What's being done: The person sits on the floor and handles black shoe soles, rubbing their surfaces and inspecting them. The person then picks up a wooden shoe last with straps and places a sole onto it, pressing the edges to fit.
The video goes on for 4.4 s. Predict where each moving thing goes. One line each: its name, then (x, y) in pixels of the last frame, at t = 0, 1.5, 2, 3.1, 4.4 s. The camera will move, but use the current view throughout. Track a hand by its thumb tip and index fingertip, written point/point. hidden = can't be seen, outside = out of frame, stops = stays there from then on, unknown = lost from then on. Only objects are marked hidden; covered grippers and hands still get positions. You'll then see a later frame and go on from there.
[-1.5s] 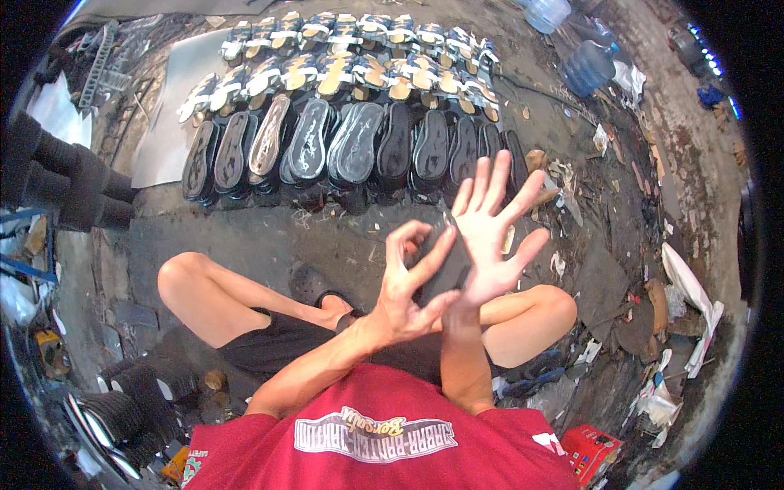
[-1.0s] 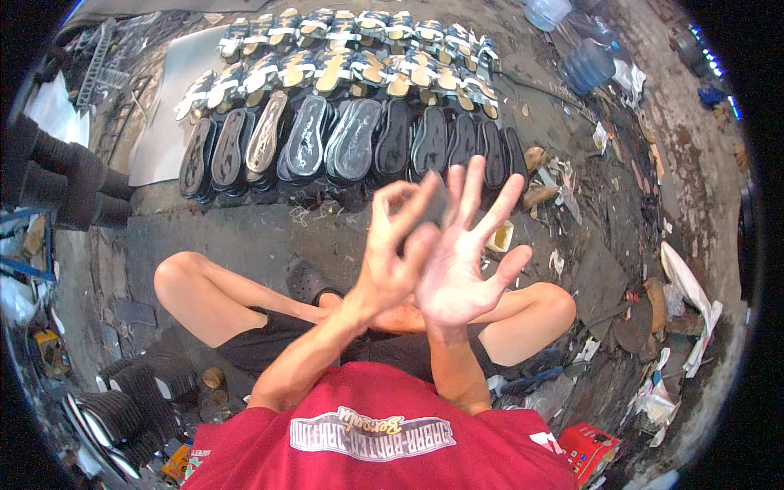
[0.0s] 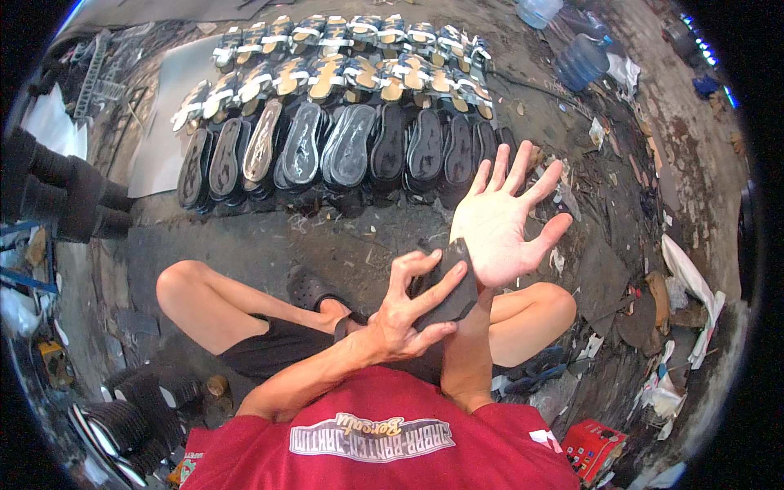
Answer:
black rubber pad: (446, 285) (435, 276) (400, 237) (355, 244) (622, 267)
left hand: (454, 322)/(459, 260) (440, 300)/(444, 250) (403, 263)/(393, 222) (324, 212)/(353, 198) (316, 221)/(328, 220)
right hand: (567, 224)/(553, 161) (514, 212)/(491, 167) (433, 214)/(413, 181) (377, 258)/(370, 250) (620, 270)/(631, 260)

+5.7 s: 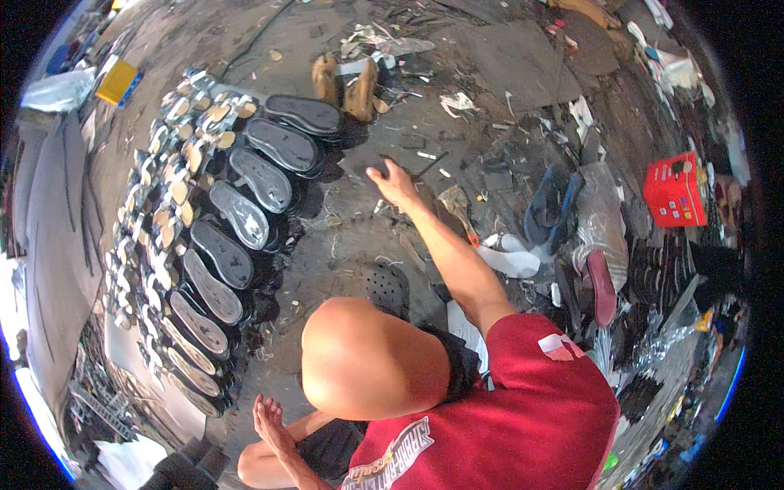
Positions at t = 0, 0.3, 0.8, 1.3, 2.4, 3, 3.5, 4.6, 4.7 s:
black rubber pad: (365, 175) (363, 171) (509, 249) (522, 305) (533, 314) hidden hidden hidden hidden
brush with orange handle: (458, 208) (458, 208) (458, 208) (458, 208) (458, 208) (458, 208) (462, 201) (529, 243) (526, 247)
left hand: (256, 404)/(259, 394) (255, 399)/(257, 388) (268, 391)/(269, 383) (275, 389)/(277, 383) (279, 386)/(278, 378) (279, 393)/(275, 383) (280, 402)/(275, 394) (290, 406)/(282, 401) (289, 405)/(279, 399)
right hand: (366, 169)/(384, 159) (361, 172)/(384, 154) (515, 254)/(527, 240) (522, 315)/(537, 296) (521, 334)/(531, 322) (481, 246)/(487, 242) (448, 212)/(467, 178) (521, 261)/(526, 232) (518, 257)/(522, 234)

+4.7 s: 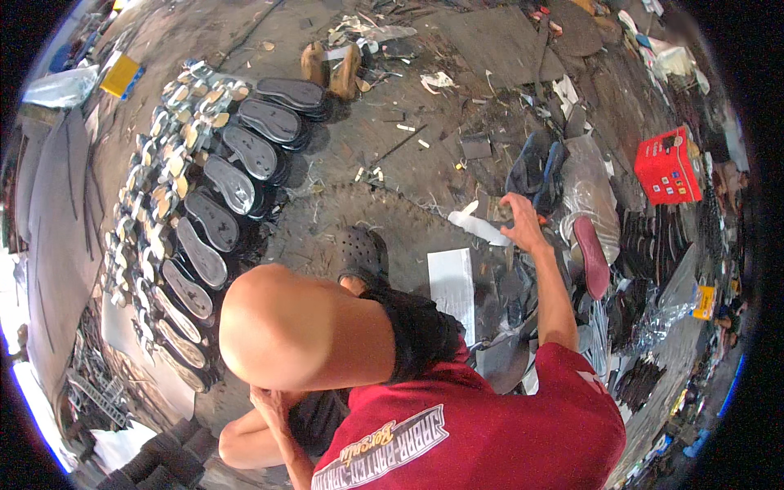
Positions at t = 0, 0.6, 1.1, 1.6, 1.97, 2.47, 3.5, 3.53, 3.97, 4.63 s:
black shoe soles: (290, 93) (290, 93) (290, 93) (290, 93) (290, 93) (288, 94) (425, 95) stops
black shoe soles: (271, 120) (271, 120) (271, 120) (271, 120) (271, 120) (271, 120) (271, 120) (271, 120) (271, 120) (266, 105)
left hand: (272, 376)/(263, 370) (275, 369)/(263, 361) (284, 362)/(266, 354) (292, 364)/(277, 357) (286, 368)/(275, 362) (284, 376)/(274, 370) (284, 373)/(275, 366) stops
right hand: (503, 227)/(504, 202) (433, 219)/(435, 212) (367, 242)/(354, 249) (365, 269)/(352, 277) (341, 148)/(341, 112) (315, 121)/(303, 80) (434, 127)/(445, 89) (436, 128)/(447, 90) (343, 143)/(337, 93) (285, 121)/(290, 83)

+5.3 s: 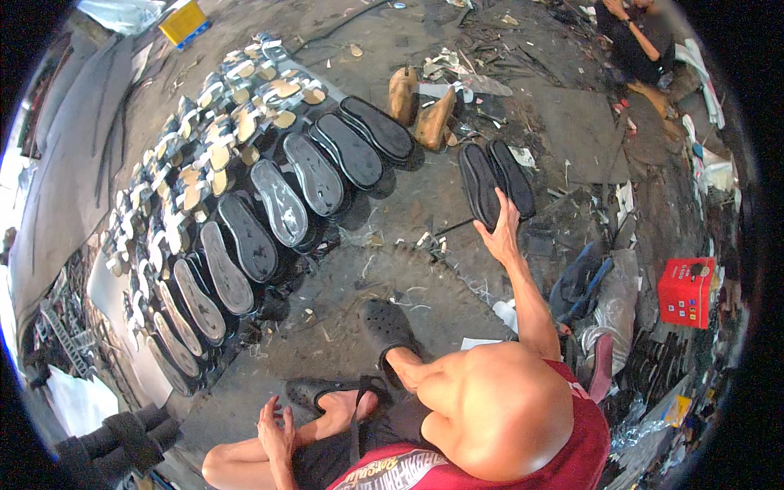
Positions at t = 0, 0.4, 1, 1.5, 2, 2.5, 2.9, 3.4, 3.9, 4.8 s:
black shoe soles: (314, 173) (314, 173) (314, 167) (440, 190) (446, 201) stops
black shoe soles: (279, 202) (279, 202) (279, 202) (279, 202) (279, 202) (279, 201) (286, 186) (416, 228) stops
right hand: (477, 223)/(499, 188) (415, 228)/(429, 180) (325, 203)/(325, 159) (437, 243)/(454, 198) (446, 247)/(464, 209) (296, 249)/(279, 202) (289, 220)/(308, 165) (420, 278)/(431, 229) (413, 280)/(425, 229) (267, 277)/(247, 229)

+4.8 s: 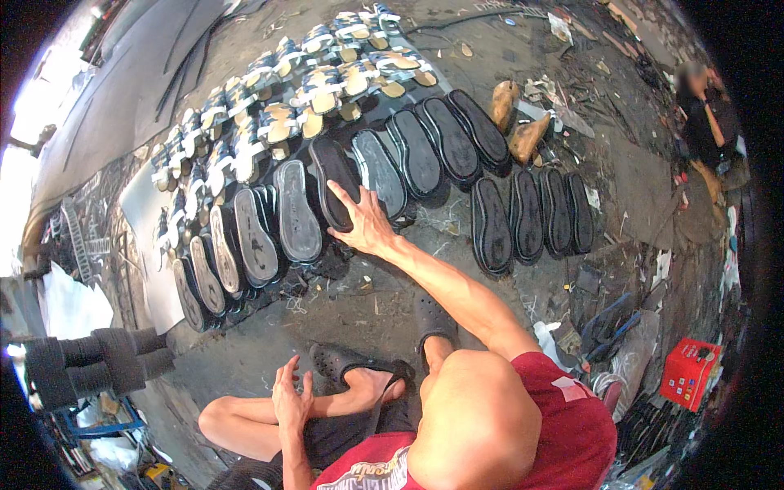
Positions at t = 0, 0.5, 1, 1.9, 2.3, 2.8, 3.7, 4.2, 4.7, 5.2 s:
black shoe soles: (334, 183) (332, 178) (434, 219) (449, 247) stops
black shoe soles: (298, 211) (298, 211) (298, 211) (298, 211) (295, 204) (296, 202) (552, 248) (607, 283) stops
right hand: (332, 232)/(331, 178) (331, 220)/(344, 161) (425, 274)/(452, 223) (352, 281)/(350, 231) (299, 256)/(287, 201) (302, 252)/(291, 190) (544, 301)/(568, 247) (599, 326)/(619, 280) (583, 287)/(609, 253) (274, 269)/(263, 213)

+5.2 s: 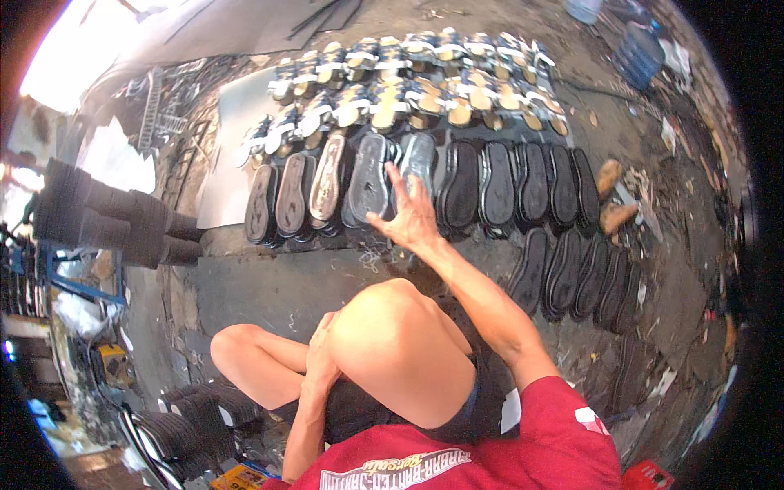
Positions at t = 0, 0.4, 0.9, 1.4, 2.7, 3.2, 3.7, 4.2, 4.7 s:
black shoe soles: (370, 178) (377, 175) (389, 175) (390, 177) (609, 362) (613, 362) (600, 375) hidden hidden
glossy dark shoe soles: (328, 178) (328, 178) (328, 178) (328, 178) (328, 178) (328, 178) (328, 178) (332, 183) (346, 175)
right hand: (372, 219)/(392, 163) (345, 228)/(359, 166) (354, 213)/(397, 156) (369, 218)/(404, 167) (577, 392)/(614, 367) (583, 388)/(620, 365) (424, 267)/(437, 227) (327, 186)/(352, 150) (344, 176)/(362, 166)

